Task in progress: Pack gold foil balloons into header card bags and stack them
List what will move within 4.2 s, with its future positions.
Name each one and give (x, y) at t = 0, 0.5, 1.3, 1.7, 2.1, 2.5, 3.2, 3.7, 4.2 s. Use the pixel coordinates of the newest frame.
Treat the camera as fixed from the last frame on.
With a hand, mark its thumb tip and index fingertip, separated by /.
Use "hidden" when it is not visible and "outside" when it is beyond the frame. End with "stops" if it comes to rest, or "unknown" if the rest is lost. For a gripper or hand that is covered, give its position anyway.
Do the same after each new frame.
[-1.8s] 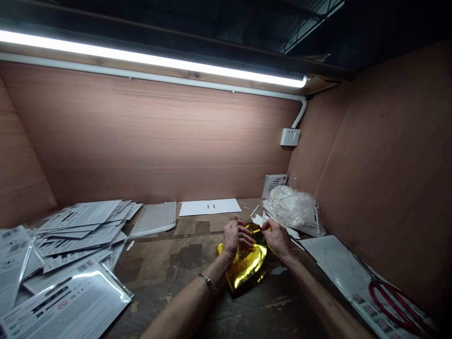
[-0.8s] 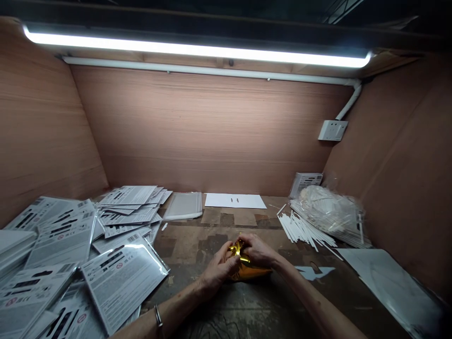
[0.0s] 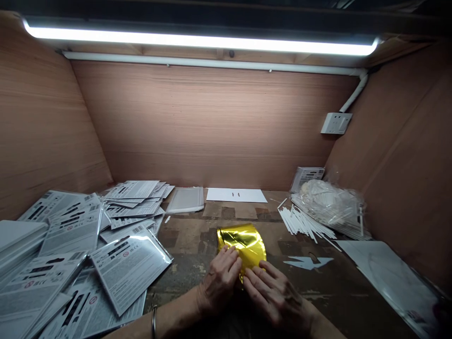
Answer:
left hand: (238, 272)/(247, 264) (231, 273)/(240, 271) (230, 247)/(227, 246) (245, 321)/(257, 264) (249, 305)/(249, 266) (241, 291)/(247, 273) (233, 251)/(234, 247) (233, 255)/(236, 261) (237, 259)/(241, 257)
right hand: (257, 295)/(239, 281) (259, 268)/(248, 267) (241, 270)/(231, 259) (256, 270)/(247, 274) (257, 289)/(246, 283) (258, 285)/(246, 279) (257, 252)/(252, 255) (257, 253)/(250, 255) (256, 245)/(254, 249)

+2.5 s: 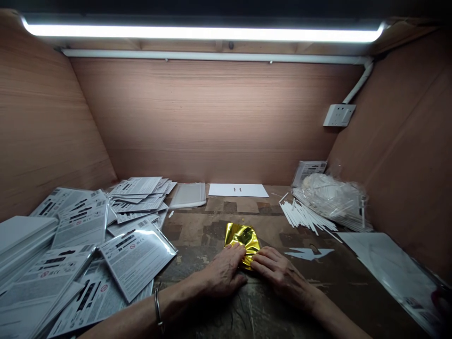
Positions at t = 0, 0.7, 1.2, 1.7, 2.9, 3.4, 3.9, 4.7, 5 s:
gold foil balloon: (243, 244) (244, 241) (244, 242) (245, 238) hidden hidden (272, 217) (259, 261) (265, 256)
white printed folding header card: (238, 190) (238, 190) (238, 190) (238, 190) (238, 187) (239, 186) (243, 183) (241, 239) (244, 241)
left hand: (244, 280)/(250, 263) (235, 243)/(236, 239) (236, 246)/(238, 252) (239, 250)/(243, 249) (226, 195)/(228, 194) (226, 192)/(228, 195) (229, 187)/(229, 189) (218, 217)/(217, 216) (228, 226)/(231, 225)
right hand: (260, 274)/(249, 269) (258, 244)/(254, 246) (259, 244)/(252, 246) (258, 237)/(256, 241) unknown

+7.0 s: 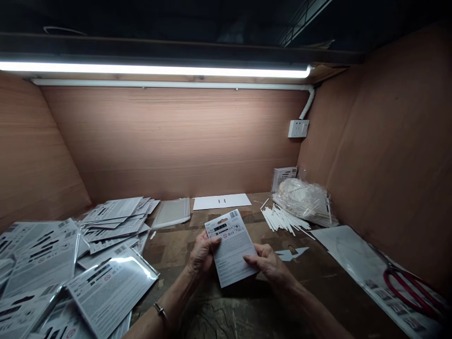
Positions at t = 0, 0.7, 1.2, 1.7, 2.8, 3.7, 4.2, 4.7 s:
white printed folding header card: (230, 248) (235, 244) (235, 247) (236, 247) (233, 252) hidden hidden (243, 227)
clear plastic bag: (172, 212) (172, 212) (172, 212) (172, 212) (172, 212) (172, 212) (174, 212) (205, 207)
left hand: (222, 237)/(221, 226) (220, 244)/(224, 240) (221, 253)/(217, 252) (221, 248)/(224, 248) (222, 259)/(215, 260) (207, 229)/(208, 232) (177, 213)/(171, 210) (203, 219)/(206, 209)

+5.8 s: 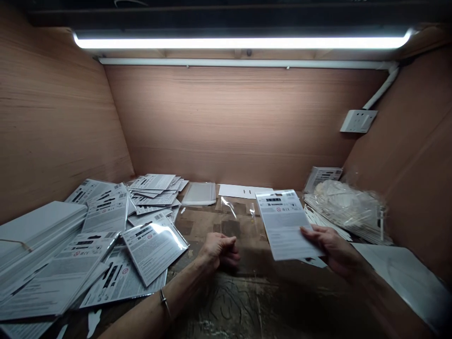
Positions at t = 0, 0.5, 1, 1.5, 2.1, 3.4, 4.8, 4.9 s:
white printed folding header card: (288, 225) (262, 297) (260, 279) (251, 265) (245, 249) (260, 251) (246, 236) (247, 237)
clear plastic bag: (239, 221) (236, 228) (236, 234) (236, 224) (243, 244) (261, 254) (249, 240) (249, 241)
left hand: (238, 238)/(234, 243) (236, 237)/(235, 244) (229, 233)/(232, 246) (241, 244)/(244, 241) (238, 235)/(237, 230) (258, 251)/(260, 242) (255, 256)/(253, 248) (252, 255)/(252, 245)
right hand: (296, 232)/(291, 233) (280, 297)/(275, 302) (274, 271)/(268, 278) (264, 259)/(262, 268) (263, 255)/(258, 260) (259, 277)/(261, 296) unknown

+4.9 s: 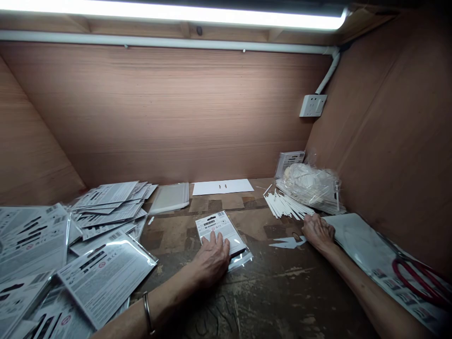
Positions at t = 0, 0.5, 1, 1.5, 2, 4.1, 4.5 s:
white printed folding header card: (221, 236) (218, 227) (225, 220) (227, 221) (225, 220) (227, 228) (231, 231)
clear plastic bag: (223, 241) (220, 228) (226, 221) (229, 222) (227, 222) (228, 229) (232, 233)
white plastic straw: hidden hidden hidden hidden hidden (306, 276) (269, 240)
left hand: (227, 255)/(227, 244) (222, 236)/(225, 238) (220, 224)/(223, 230) (222, 225)/(225, 232) (224, 225)/(226, 232) (233, 236)/(233, 239) (239, 242)/(239, 244)
right hand: (308, 224)/(307, 224) (320, 227)/(318, 226) (321, 226)/(315, 225) (309, 220)/(312, 222) (305, 223)/(308, 218) (352, 318)/(339, 307) (288, 248)/(285, 257)

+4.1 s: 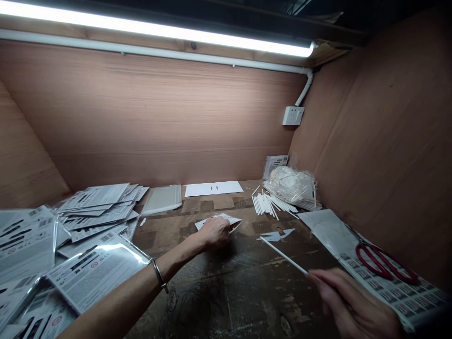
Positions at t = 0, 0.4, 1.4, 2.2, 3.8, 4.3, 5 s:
white printed folding header card: (219, 224) (222, 227) (220, 237) (215, 234) (214, 239) stops
clear plastic bag: (220, 225) (224, 228) (223, 242) (218, 239) (216, 244) (216, 244) (220, 247)
white plastic straw: (285, 256) (256, 231) hidden hidden hidden hidden hidden
left hand: (225, 230)/(225, 234) (230, 236)/(230, 238) (224, 257)/(230, 245) (218, 256)/(225, 243) unknown
right hand: (317, 283)/(308, 277) (271, 236)/(269, 244) (293, 223)/(299, 206) (329, 235)/(325, 231) unknown

